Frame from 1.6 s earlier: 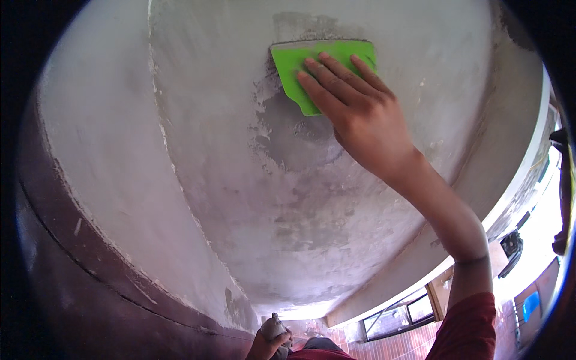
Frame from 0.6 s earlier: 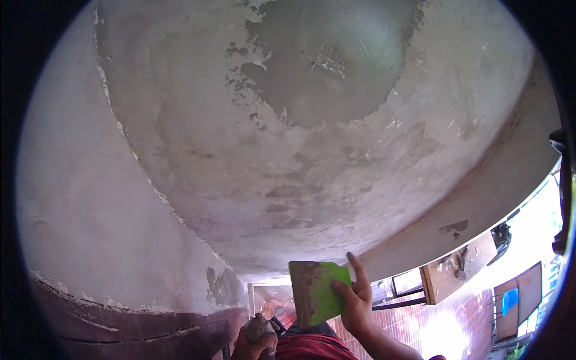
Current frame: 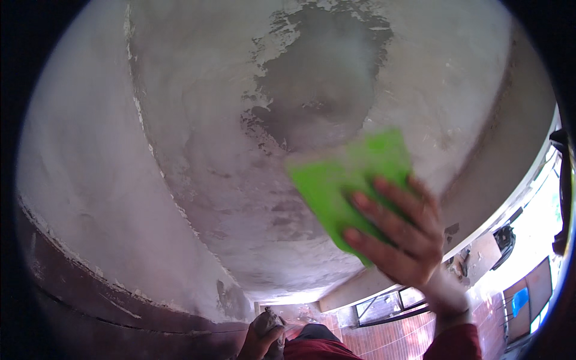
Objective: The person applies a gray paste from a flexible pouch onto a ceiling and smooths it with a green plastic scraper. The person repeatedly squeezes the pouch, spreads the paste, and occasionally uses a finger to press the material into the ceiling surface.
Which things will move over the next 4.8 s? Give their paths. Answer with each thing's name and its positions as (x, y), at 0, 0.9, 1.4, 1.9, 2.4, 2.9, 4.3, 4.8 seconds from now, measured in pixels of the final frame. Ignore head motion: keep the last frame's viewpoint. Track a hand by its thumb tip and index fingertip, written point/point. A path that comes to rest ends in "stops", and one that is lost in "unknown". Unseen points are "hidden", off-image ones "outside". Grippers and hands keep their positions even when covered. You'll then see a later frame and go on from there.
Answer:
green plastic scraper: (356, 187) (374, 222) (315, 305) (317, 308) (314, 314) (314, 314) (312, 321) (313, 320)
plastic pouch of gray paste: (269, 327) (272, 318) (284, 344) (285, 349) (283, 348) (279, 351) outside outside
left hand: (279, 327)/(278, 323) (287, 319)/(285, 313) (303, 349)/(296, 348) (304, 356)/(298, 354) (299, 349)/(289, 347) (297, 357)/(285, 352) outside outside
right hand: (362, 239)/(356, 226) (387, 243)/(385, 219) (333, 301)/(321, 283) (332, 300)/(321, 281) (328, 306)/(316, 286) (328, 304)/(316, 284) (330, 313)/(315, 290) (330, 312)/(315, 290)

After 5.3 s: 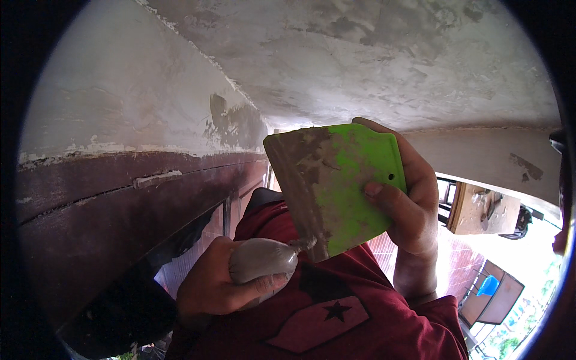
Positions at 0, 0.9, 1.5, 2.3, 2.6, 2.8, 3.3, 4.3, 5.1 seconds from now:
green plastic scraper: (334, 187) (327, 192) (321, 198) (320, 201) (319, 203) (319, 207) (327, 201) hidden hidden
plastic pouch of gray paste: (263, 261) (253, 256) (244, 245) (238, 237) (235, 236) (235, 234) (227, 227) (268, 205) (291, 204)
left hand: (284, 282)/(284, 265) (274, 272)/(273, 262) (263, 261)/(261, 247) (253, 245)/(234, 231) (249, 256)/(231, 219) (243, 255)/(232, 207) (215, 266)/(244, 207) (262, 217)/(283, 225) (284, 203)/(311, 204)
right hand: (370, 184)/(358, 125) (363, 190)/(348, 132) (361, 203)/(340, 140) (358, 206)/(339, 142) (357, 193)/(335, 142) (364, 198)/(333, 148) (372, 202)/(345, 145) unknown

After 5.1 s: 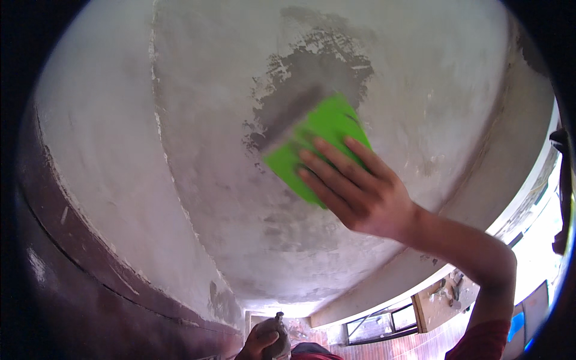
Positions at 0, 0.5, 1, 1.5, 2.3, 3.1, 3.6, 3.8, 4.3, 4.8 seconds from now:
green plastic scraper: (317, 147) (363, 221) (308, 296) (300, 299) (305, 297) (304, 296) (304, 298) (304, 298) (297, 297) (291, 290)
plastic pouch of gray paste: (275, 334) (282, 336) (309, 340) (309, 335) (315, 336) (311, 332) (311, 335) (311, 335) (306, 334) (297, 327)
left hand: (271, 332)/(285, 334) (289, 332)/(296, 321) (322, 329)/(316, 318) (322, 333)/(309, 321) (317, 334)/(309, 329) (324, 331)/(312, 319) (323, 333)/(314, 322) (322, 334)/(311, 322) (319, 335)/(303, 324) (302, 320)/(288, 313)
right hand: (334, 198)/(316, 175) (367, 248)/(371, 227) (326, 308)/(325, 300) (322, 333)/(324, 313) (329, 332)/(325, 322) (321, 326)/(321, 308) (324, 331)/(325, 319) (325, 329)/(327, 318) (329, 332)/(331, 316) (350, 205)/(352, 181)

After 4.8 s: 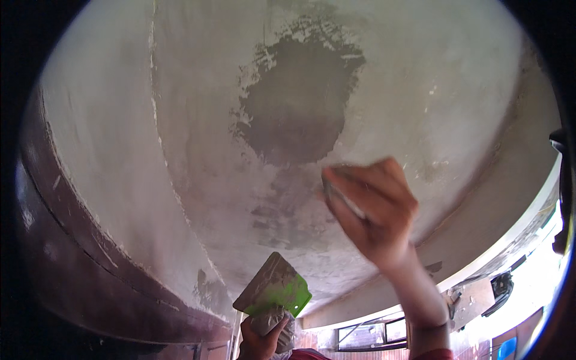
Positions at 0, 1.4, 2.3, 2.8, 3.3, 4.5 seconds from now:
green plastic scraper: (274, 288) (273, 279) (275, 288) (276, 282) (281, 283) (287, 284)
plastic pouch of gray paste: (275, 326) (268, 316) (266, 331) (265, 320) (266, 320) (271, 318)
left hand: (281, 320)/(269, 311) (278, 304)/(276, 308) (283, 332)/(275, 313) (281, 328)/(274, 311) (282, 331)/(266, 305) (289, 328)/(281, 312)
right hand: (332, 204)/(333, 177) (400, 127)/(415, 68) (291, 334)/(299, 291) (284, 323)/(296, 283) (287, 318)/(292, 275) (288, 315)/(285, 288)

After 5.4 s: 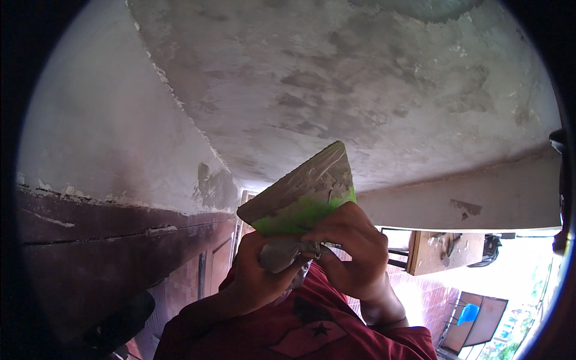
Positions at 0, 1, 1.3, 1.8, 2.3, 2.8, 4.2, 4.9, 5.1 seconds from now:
green plastic scraper: (306, 194) (298, 198) (298, 201) (297, 204) (284, 204) (255, 203) (265, 184) (275, 177) (280, 170)
plastic pouch of gray paste: (283, 254) (280, 261) (283, 264) (286, 265) (278, 261) (257, 264) (262, 239) (267, 231) (271, 227)
left hand: (309, 259)/(298, 238) (305, 263)/(301, 246) (313, 268)/(306, 247) (312, 270)/(304, 238) (295, 262)/(288, 237) (270, 255)/(266, 238) (280, 235)/(276, 225) (286, 227)/(281, 217) (285, 222)/(279, 212)
right hand: (310, 249)/(310, 235) (317, 262)/(308, 248) (321, 267)/(309, 255) (318, 262)/(311, 250) (307, 250)/(306, 240) (287, 242)/(281, 235) (293, 228)/(290, 215) (297, 214)/(294, 207) (304, 207)/(301, 202)

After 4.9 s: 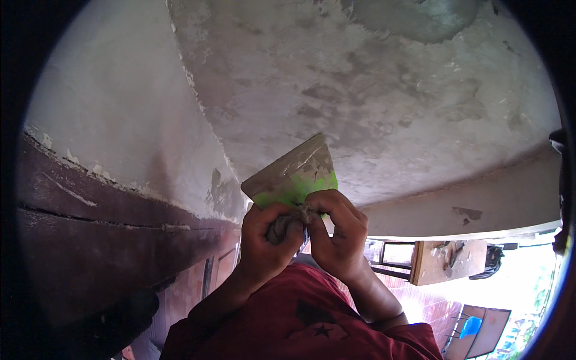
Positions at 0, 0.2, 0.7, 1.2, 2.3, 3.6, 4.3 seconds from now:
green plastic scraper: (293, 178) (298, 172) (309, 181) (340, 195) (337, 198) (293, 209) (293, 206)
plastic pouch of gray paste: (284, 228) (288, 224) (304, 246) (331, 257) (332, 252) (301, 263) (298, 260)
left hand: (302, 225)/(297, 216) (301, 220)/(296, 211) (297, 219)/(294, 200) (319, 225)/(320, 218) (321, 224)/(324, 222) (278, 237)/(288, 238) (283, 236)/(284, 234)
right hand: (314, 212)/(312, 204) (320, 206)/(318, 200) (383, 192)/(386, 188) unknown

